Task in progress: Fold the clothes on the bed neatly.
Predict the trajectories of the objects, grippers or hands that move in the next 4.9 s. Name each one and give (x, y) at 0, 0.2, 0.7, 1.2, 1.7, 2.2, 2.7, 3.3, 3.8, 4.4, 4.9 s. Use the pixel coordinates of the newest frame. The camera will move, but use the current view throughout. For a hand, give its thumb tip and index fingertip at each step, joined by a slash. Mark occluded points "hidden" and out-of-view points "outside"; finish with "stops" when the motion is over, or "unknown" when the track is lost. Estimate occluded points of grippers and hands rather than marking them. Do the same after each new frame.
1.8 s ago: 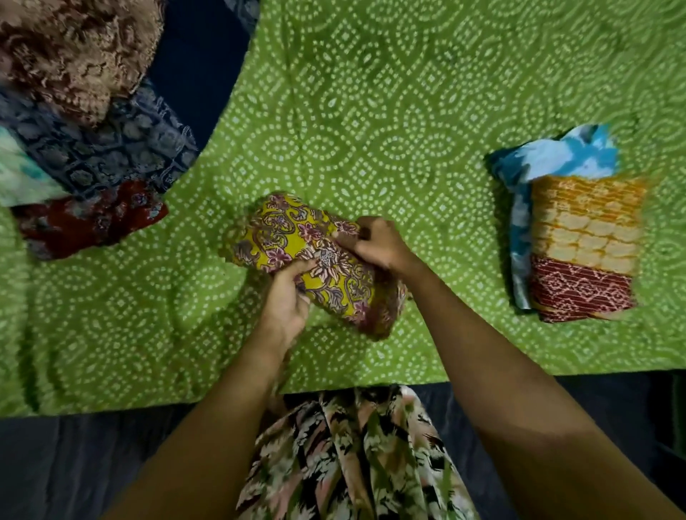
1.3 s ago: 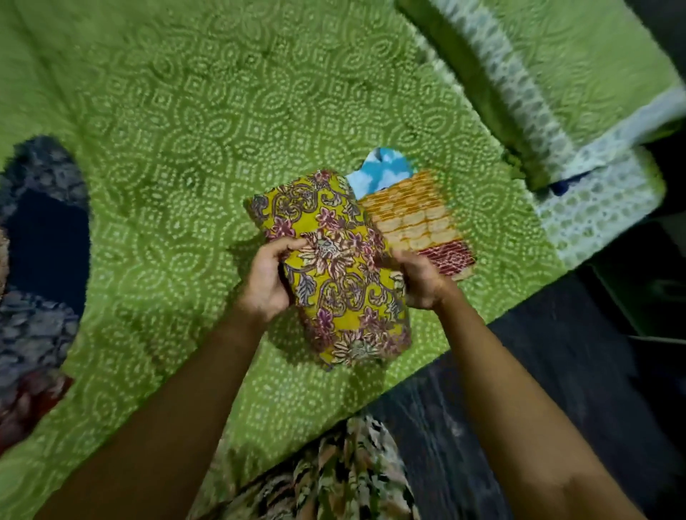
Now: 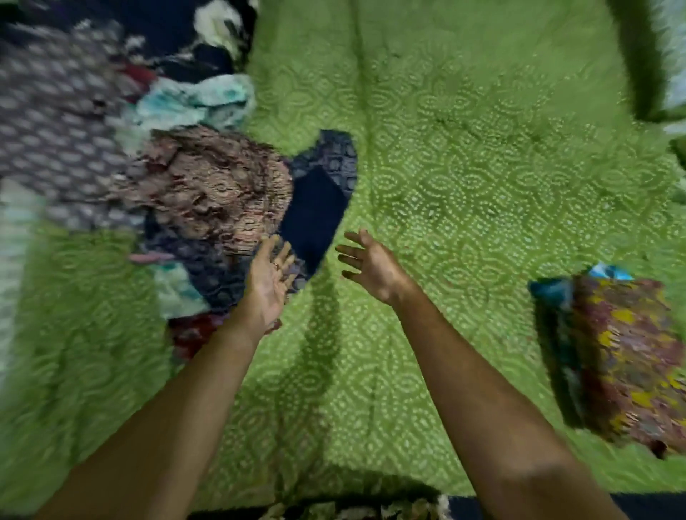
maroon and cream patterned garment: (212, 188) (212, 188) (212, 188) (220, 187) (206, 160) (266, 291) (450, 353) (419, 216) (350, 296) (392, 361) (392, 361)
left hand: (269, 237)/(281, 236) (183, 244)/(203, 244) (172, 244)/(192, 244) (175, 231)/(190, 227) (211, 198)/(152, 127) unknown
right hand: (359, 228)/(340, 236) (275, 225)/(266, 238) (244, 235)/(270, 241) (252, 217)/(246, 218) (250, 150)/(226, 137) unknown

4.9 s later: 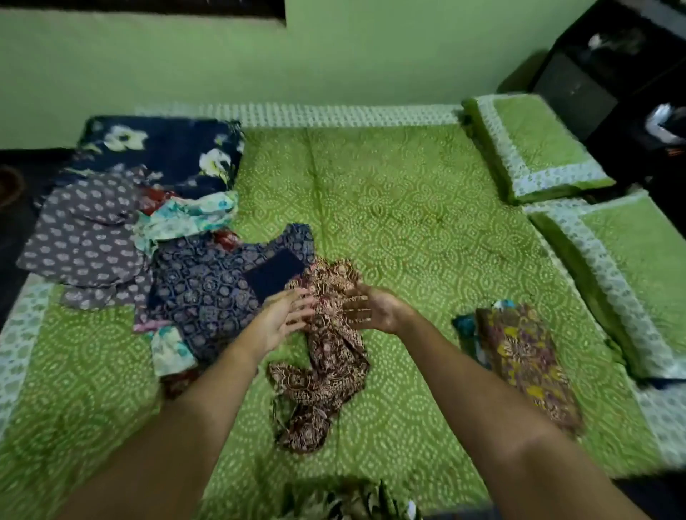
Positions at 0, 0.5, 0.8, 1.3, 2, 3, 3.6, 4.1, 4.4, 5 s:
maroon and cream patterned garment: (327, 352) (326, 335) (326, 335) (318, 330) (229, 232) (287, 281) (296, 321) (297, 320) (262, 342) (303, 350)
left hand: (303, 293)/(311, 294) (326, 341)/(329, 339) (333, 333)/(332, 342) (282, 279)/(280, 285) outside/(184, 47) (203, 239)/(185, 229) (257, 211)/(245, 227) (272, 258)/(288, 235) (264, 243)/(313, 210) (275, 279)/(284, 260)
right hand: (356, 287)/(344, 299) (356, 352)/(367, 344) (357, 337)/(359, 340) (342, 304)/(338, 310) (300, 213)/(293, 230) (384, 215)/(393, 195) (330, 228)/(332, 233) (292, 220)/(295, 227) (305, 278)/(299, 234) (296, 298)/(284, 270)

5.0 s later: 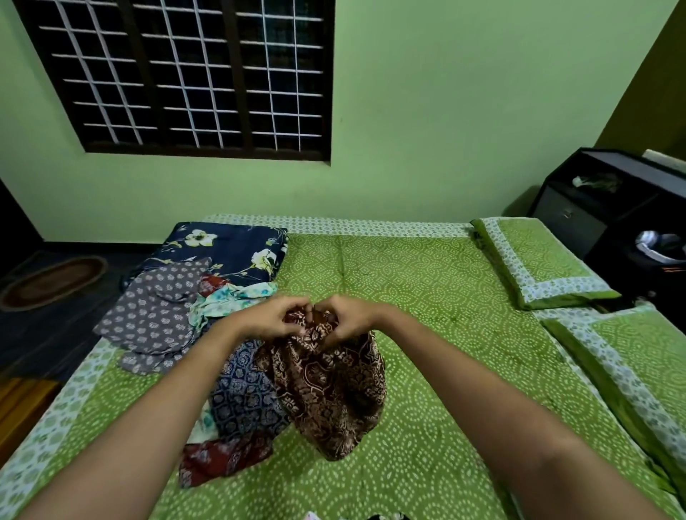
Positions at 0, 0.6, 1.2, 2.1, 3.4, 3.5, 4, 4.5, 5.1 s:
maroon and cream patterned garment: (325, 381) (319, 343) (329, 391) (336, 384) (323, 377) (313, 371) (325, 334) (361, 393) (374, 383)
left hand: (308, 334)/(316, 321) (261, 313)/(298, 298) (280, 348)/(269, 342) (277, 267)/(281, 261) (304, 298)/(312, 295) (309, 293)/(315, 293) (282, 300)/(284, 287) (326, 339)/(321, 326) (339, 416)/(348, 411)
right hand: (322, 349)/(315, 329) (348, 303)/(347, 305) (374, 319)/(380, 315) (369, 335)/(367, 331) (332, 292)/(337, 303) (324, 327)/(326, 312) (362, 304)/(367, 285) (415, 337)/(416, 323) (436, 425)/(432, 415)

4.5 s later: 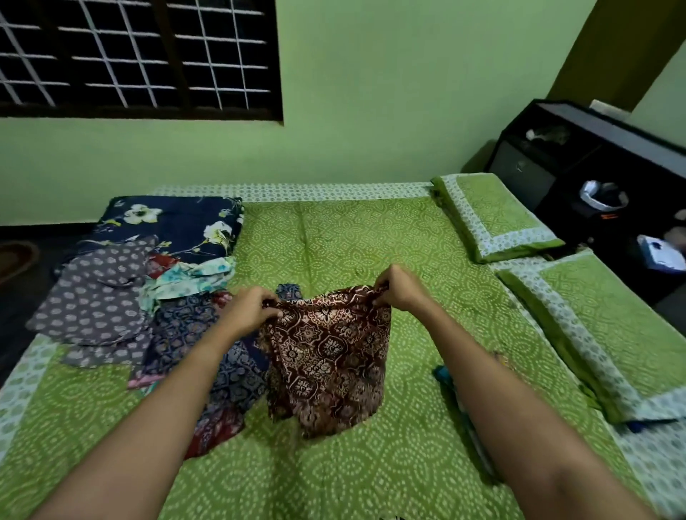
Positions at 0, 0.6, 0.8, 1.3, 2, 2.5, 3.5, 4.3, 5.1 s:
maroon and cream patterned garment: (327, 359) (344, 344) (346, 412) (353, 478) (351, 470) (438, 412) (480, 397) stops
left hand: (283, 315)/(277, 301) (305, 386)/(313, 381) (303, 461)/(319, 441) (322, 469)/(321, 459) (336, 478)/(339, 506) (418, 408)/(421, 406) (336, 369)/(345, 371) (182, 392)/(181, 396) (184, 362)/(177, 375)
right hand: (374, 303)/(375, 289) (399, 382)/(395, 373) (404, 454)/(392, 446) (396, 459)/(394, 460) (376, 458)/(389, 465) (470, 423)/(495, 426) (398, 375)/(385, 379) (243, 376)/(249, 382) (257, 363)/(260, 362)

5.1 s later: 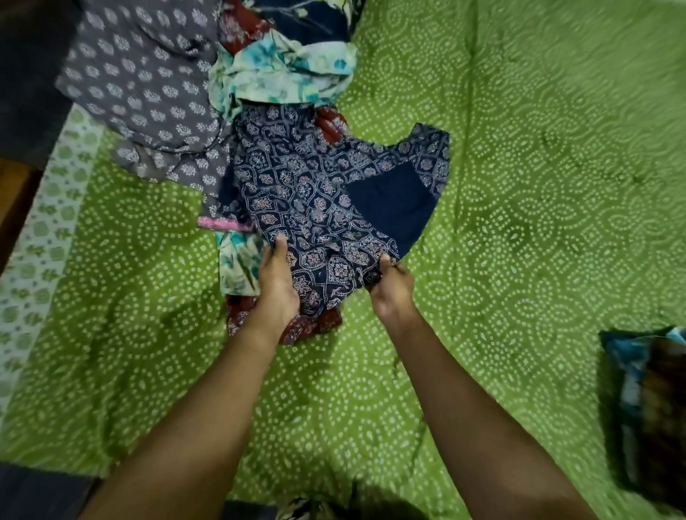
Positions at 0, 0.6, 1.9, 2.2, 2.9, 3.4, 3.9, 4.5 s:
navy blue patterned top: (327, 209) (452, 192) (592, 232) (600, 195) (575, 171) (618, 189) (598, 206) (572, 131)
left hand: (286, 236)/(271, 244) (655, 31)/outside unknown
right hand: (383, 260)/(387, 261) outside unknown

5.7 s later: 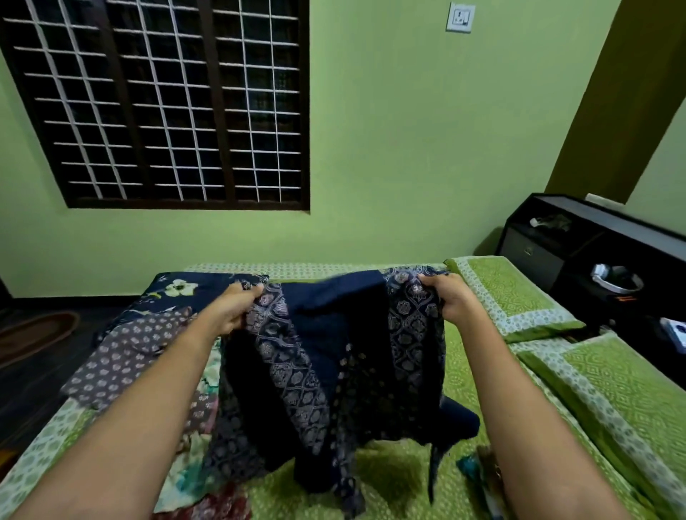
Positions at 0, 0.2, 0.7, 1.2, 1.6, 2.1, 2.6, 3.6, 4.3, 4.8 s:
navy blue patterned top: (338, 370) (332, 383) (344, 384) (325, 376) (320, 391) (302, 383) (284, 382) (285, 383) (281, 390) (286, 384)
left hand: (267, 287)/(245, 289) (263, 305)/(236, 298) (248, 312)/(252, 299) (306, 270)/(299, 281) (342, 290)/(334, 289) (300, 293)/(336, 273) (268, 279)/(297, 277) (280, 294)/(303, 280) (270, 295)/(295, 288) (255, 297)/(279, 290)
right hand: (412, 282)/(418, 286) (413, 296)/(443, 286) (418, 320)/(436, 308) (367, 283)/(377, 293) (324, 283)/(319, 291) (319, 301)/(327, 292) (324, 356)/(316, 327) (342, 356)/(339, 329) (315, 336)/(315, 308) (346, 309)/(354, 306)

